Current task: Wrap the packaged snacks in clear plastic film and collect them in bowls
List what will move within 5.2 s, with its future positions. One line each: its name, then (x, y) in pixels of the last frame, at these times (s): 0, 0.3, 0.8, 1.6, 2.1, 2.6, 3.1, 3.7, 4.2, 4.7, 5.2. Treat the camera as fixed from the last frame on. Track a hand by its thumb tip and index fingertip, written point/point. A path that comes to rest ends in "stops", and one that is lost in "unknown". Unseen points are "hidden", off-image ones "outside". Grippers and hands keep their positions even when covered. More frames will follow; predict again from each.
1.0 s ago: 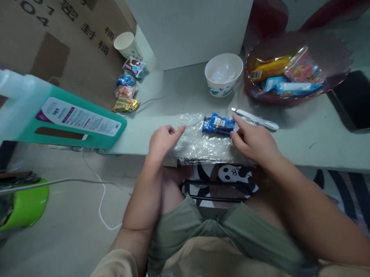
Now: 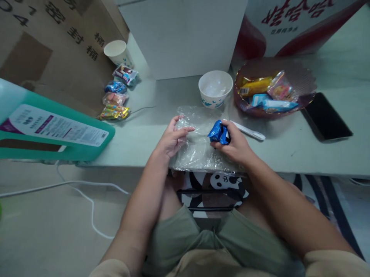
blue snack packets: (219, 133) (270, 114) (271, 93) stops
clear plastic film sheet: (201, 143) (212, 140) (205, 136) (209, 139) (204, 132) (206, 132) (210, 133) (208, 134) (208, 134) (205, 129) (205, 126)
left hand: (190, 133)/(184, 119) (196, 131)/(188, 118) (190, 125)/(181, 112) (189, 157)/(195, 151) (172, 129)/(167, 133) (174, 120)/(173, 126) (200, 132)/(200, 127) (202, 134)/(204, 127) (202, 134)/(203, 127) (197, 131)/(200, 124) (187, 139)/(192, 134)
right hand: (211, 142)/(214, 124) (247, 120)/(267, 93) (220, 165)/(217, 147) (230, 150)/(226, 151) (239, 135)/(239, 138) (239, 131)/(247, 122) (248, 134)/(254, 126) (302, 128)/(337, 106) unknown

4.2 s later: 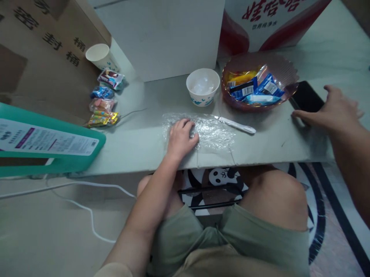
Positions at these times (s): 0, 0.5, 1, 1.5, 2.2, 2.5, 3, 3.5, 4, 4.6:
clear plastic film sheet: (201, 132) (198, 128) (197, 126) (192, 136) (188, 146) (203, 134) (201, 141) (200, 138) (197, 131) (198, 132)
left hand: (195, 133)/(195, 127) (190, 131)/(192, 124) (181, 140)/(184, 134) (170, 126)/(171, 124) (167, 114)/(177, 113) (194, 134)/(194, 128) (182, 136)/(182, 136) (180, 126)/(183, 126) (193, 131)/(190, 128) (183, 133)/(179, 126)

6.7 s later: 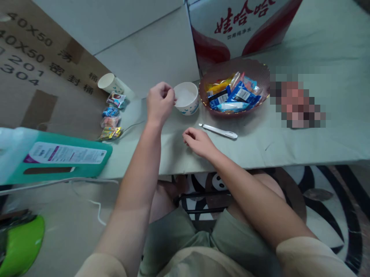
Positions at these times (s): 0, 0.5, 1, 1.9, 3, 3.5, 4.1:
yellow snack bars: (110, 133) (108, 136) (102, 130) (163, 135) (164, 136) (174, 144) (174, 147)
clear plastic film sheet: (110, 133) (108, 136) (104, 130) (167, 134) (167, 135) (179, 142) (180, 143)
white utility knife: (219, 131) (219, 131) (219, 131) (210, 131) (191, 147) (200, 132) (195, 137)
left hand: (173, 93)/(175, 95) (126, 136)/(119, 129) (106, 128)/(103, 124) (165, 130)/(160, 121) (159, 132)/(155, 127) (172, 139)/(169, 135) (176, 144)/(177, 141)
right hand: (184, 136)/(183, 140) (178, 145)/(178, 146) (177, 146)/(177, 147) (213, 135)/(214, 125) (198, 147)/(201, 153) (206, 135)/(203, 129) (190, 143)/(180, 139)

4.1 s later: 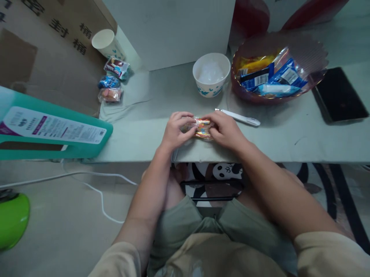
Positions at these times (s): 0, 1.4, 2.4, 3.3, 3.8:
yellow snack bars: (202, 129) (197, 134) stops
clear plastic film sheet: (201, 127) (200, 122) (199, 127) (210, 130) (203, 129)
left hand: (195, 127)/(196, 124) (177, 129)/(168, 114) (170, 107)/(169, 114) (200, 115)/(198, 124) (173, 110)/(175, 119)
right hand: (210, 128)/(199, 122) (232, 98)/(230, 97) (206, 154)/(204, 158) (190, 173)/(178, 177) (197, 152)/(184, 142)

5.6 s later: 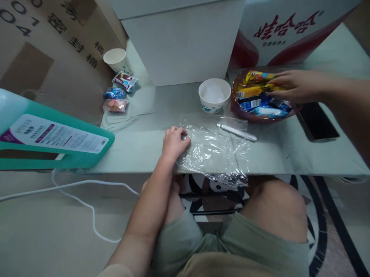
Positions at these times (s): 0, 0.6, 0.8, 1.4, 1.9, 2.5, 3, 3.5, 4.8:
clear plastic film sheet: (213, 150) (204, 149) (203, 152) (199, 137) (198, 139) (201, 144) (202, 148) (193, 158) (202, 145)
left hand: (186, 138)/(187, 136) (177, 139)/(179, 136) (176, 143)/(177, 142) (176, 140)/(175, 141) (161, 131)/(163, 139) (177, 130)/(176, 132) (172, 125)/(171, 130) (182, 125)/(182, 132) (199, 137)/(192, 126)
right hand: (265, 89)/(273, 80) (229, 182)/(218, 177) (233, 170)/(231, 171) (224, 139)/(224, 133) (228, 134)/(229, 130) (225, 150)/(235, 129) (227, 161)/(228, 135) (200, 163)/(199, 157) (210, 138)/(218, 118)

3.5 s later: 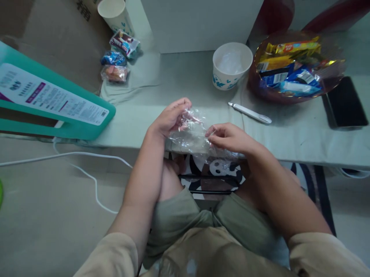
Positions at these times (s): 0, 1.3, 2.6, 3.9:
clear plastic film sheet: (198, 137) (209, 123) (229, 109) hidden
left hand: (189, 96)/(188, 106) (208, 113)/(200, 99) (224, 112)/(218, 100) (236, 61)/(233, 58)
right hand: (206, 141)/(205, 135) (219, 115)/(231, 93) (229, 117)/(232, 117) (224, 107)/(223, 112)

